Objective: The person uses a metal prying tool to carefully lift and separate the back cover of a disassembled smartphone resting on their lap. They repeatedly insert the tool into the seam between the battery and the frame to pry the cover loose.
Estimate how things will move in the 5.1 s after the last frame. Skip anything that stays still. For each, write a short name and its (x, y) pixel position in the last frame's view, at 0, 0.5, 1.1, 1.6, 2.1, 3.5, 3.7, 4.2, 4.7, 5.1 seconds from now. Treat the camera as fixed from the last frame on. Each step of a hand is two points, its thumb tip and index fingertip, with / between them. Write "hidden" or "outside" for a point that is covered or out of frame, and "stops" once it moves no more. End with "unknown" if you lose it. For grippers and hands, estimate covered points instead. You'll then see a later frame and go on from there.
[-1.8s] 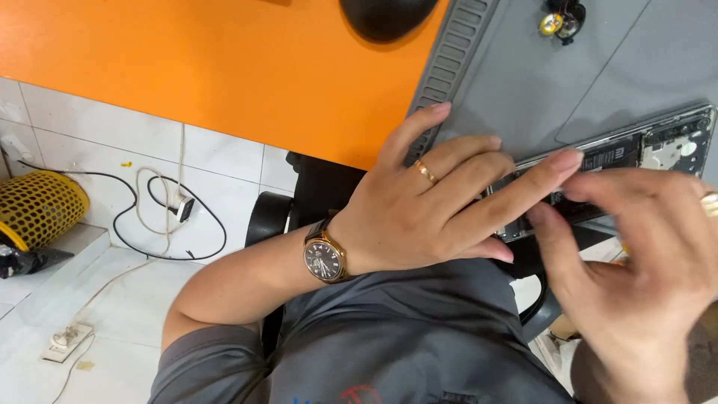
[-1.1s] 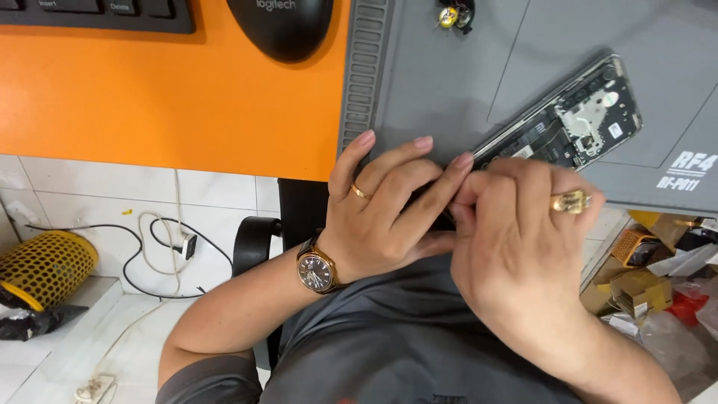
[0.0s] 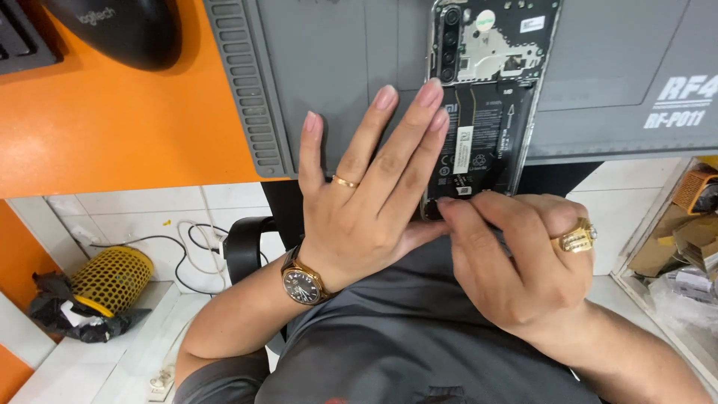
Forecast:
opened smartphone with exposed battery: (485, 103) (488, 95) (478, 90) (485, 81) (477, 81) (467, 77) (469, 75) (475, 73) (451, 77) (453, 73)
left hand: (473, 218)/(442, 114) (494, 199)/(440, 103) (476, 211)/(437, 99) (468, 183)/(445, 97) (462, 182)/(438, 100) (452, 180)/(435, 97) (443, 167)/(428, 101) (486, 179)/(428, 94) (473, 179)/(418, 97) (480, 171)/(415, 94)
right hand: (468, 208)/(450, 205) (467, 212)/(457, 206) (459, 219)/(464, 213) (466, 225)/(468, 214) (472, 215)/(471, 220) (442, 192)/(429, 186) (436, 185)/(456, 190) (447, 204)/(465, 212) (448, 203)/(458, 211) (454, 208)/(455, 212)

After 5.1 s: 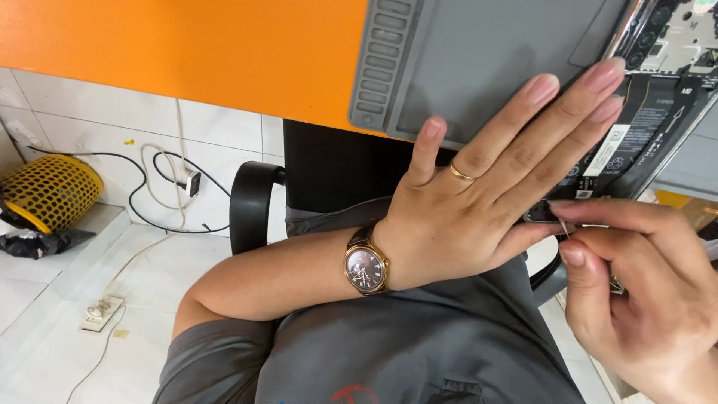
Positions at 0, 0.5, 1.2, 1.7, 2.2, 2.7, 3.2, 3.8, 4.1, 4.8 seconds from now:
opened smartphone with exposed battery: (651, 92) (652, 92) (651, 89) (658, 81) (674, 84) (684, 93) (684, 106) (671, 108) (682, 105) outside
white adhesive pull strip: (562, 223) (559, 210) (559, 216) (559, 220) (563, 228) (567, 236) (575, 251) outside (622, 372) hidden
left hand: (607, 202)/(612, 105) (587, 194)/(616, 109) (562, 201)/(611, 106) (587, 209)/(608, 100) (603, 209)/(617, 97) (629, 241)/(622, 88) (627, 231)/(627, 97) (615, 207)/(621, 84) (620, 214)/(620, 74) (606, 228)/(632, 141)
right hand: (583, 239)/(566, 238) (581, 257)/(569, 251) (582, 277)/(572, 271) (582, 294)/(568, 282) (588, 315)/(575, 302) (594, 334)/(577, 320) (598, 363)/(581, 342) outside (626, 369)/(627, 357) (590, 241)/(596, 236)

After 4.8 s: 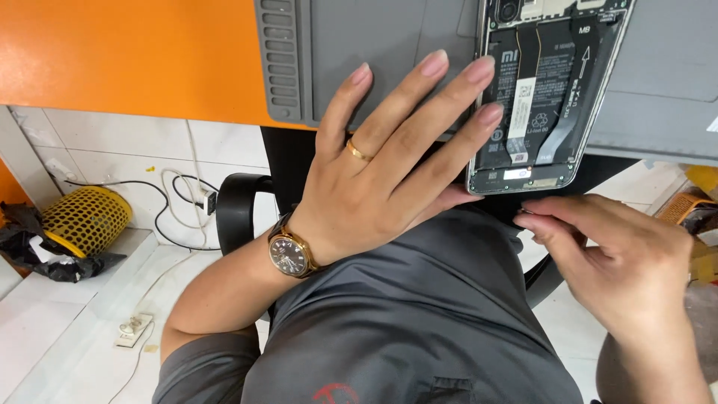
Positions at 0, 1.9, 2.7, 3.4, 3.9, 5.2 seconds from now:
opened smartphone with exposed battery: (550, 47) (574, 17) (553, 23) (553, 21) (557, 20) (571, 11)
metal tweezers (prying tool): hidden (618, 206) (576, 170) (577, 168) (576, 167) (563, 157)
left hand: (485, 189)/(495, 107) (509, 182)/(511, 82) (487, 165)/(506, 81) (487, 161)/(505, 80) (489, 155)/(506, 79) (508, 164)/(509, 76)
right hand: (528, 213)/(534, 208) (643, 217)/(628, 189) (606, 191)/(605, 146) (605, 182)/(604, 146) (604, 183)/(601, 144) (588, 165)/(597, 146)

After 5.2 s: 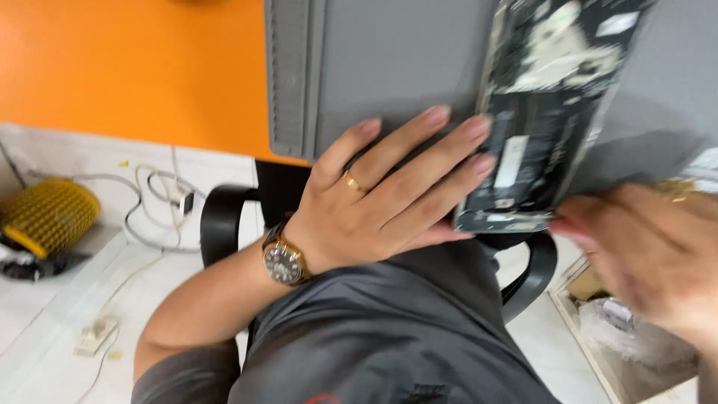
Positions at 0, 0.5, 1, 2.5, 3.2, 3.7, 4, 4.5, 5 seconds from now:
opened smartphone with exposed battery: (544, 103) (540, 115) (541, 107) (526, 108) (525, 107) (525, 109) (526, 106) (538, 103) (538, 103)
left hand: (483, 230)/(487, 154) (486, 229)/(483, 156) (473, 237)/(487, 154) (463, 232)/(479, 151) (483, 249)/(479, 153) (484, 246)/(479, 154) (481, 242)/(479, 153) (490, 237)/(484, 151) (492, 233)/(485, 149)
right hand: (555, 228)/(564, 210) (552, 222)/(574, 216) (544, 238)/(562, 210) (580, 219)/(552, 205) (564, 227)/(561, 206) (568, 222)/(559, 210) (566, 228)/(577, 214) (557, 233)/(578, 204) (556, 216)/(568, 203)

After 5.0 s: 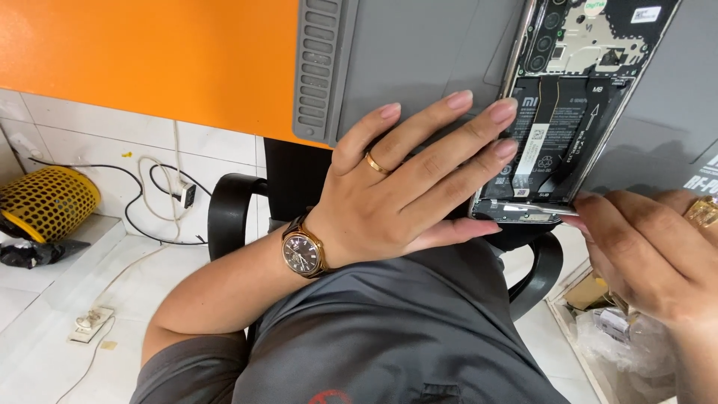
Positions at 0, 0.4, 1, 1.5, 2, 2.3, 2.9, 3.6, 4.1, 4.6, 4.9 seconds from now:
right hand: (570, 212)/(583, 200) (571, 214)/(583, 206) (574, 223)/(587, 200) (572, 233)/(591, 201) (568, 213)/(587, 204) (566, 216)/(587, 205) (572, 210)/(587, 208) (568, 217)/(583, 207) (569, 217)/(584, 211) (558, 225)/(589, 201) (575, 229)/(590, 201)

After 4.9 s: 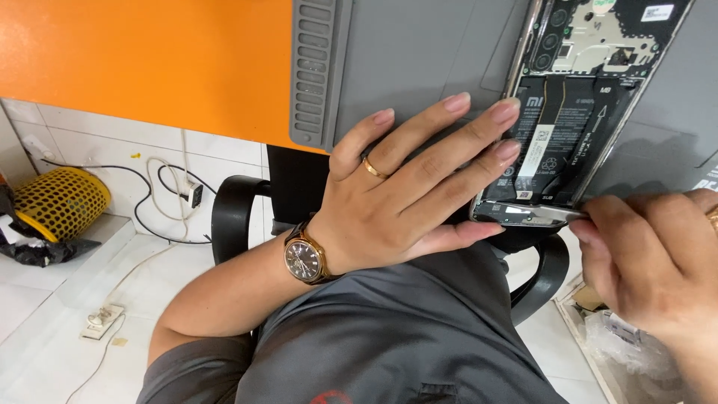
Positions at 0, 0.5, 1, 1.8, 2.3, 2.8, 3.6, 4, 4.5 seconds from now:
metal tweezers (prying tool): (561, 211) (553, 214) (554, 219) (562, 222) (567, 223) (559, 227) (618, 272) (653, 304) hidden
left hand: (514, 221)/(512, 139) (513, 220)/(512, 141) (512, 223)/(510, 142) (507, 222)/(508, 141) (504, 229)/(507, 140) (508, 223)/(508, 142) (490, 240)/(508, 171) outside outside
right hand: (578, 234)/(595, 205) (563, 229)/(589, 211) (570, 236)/(589, 214) (570, 279)/(596, 274) (585, 233)/(613, 226) (578, 241)/(623, 239) (659, 285)/(636, 260) (668, 315)/(613, 293) (587, 320)/(565, 305)

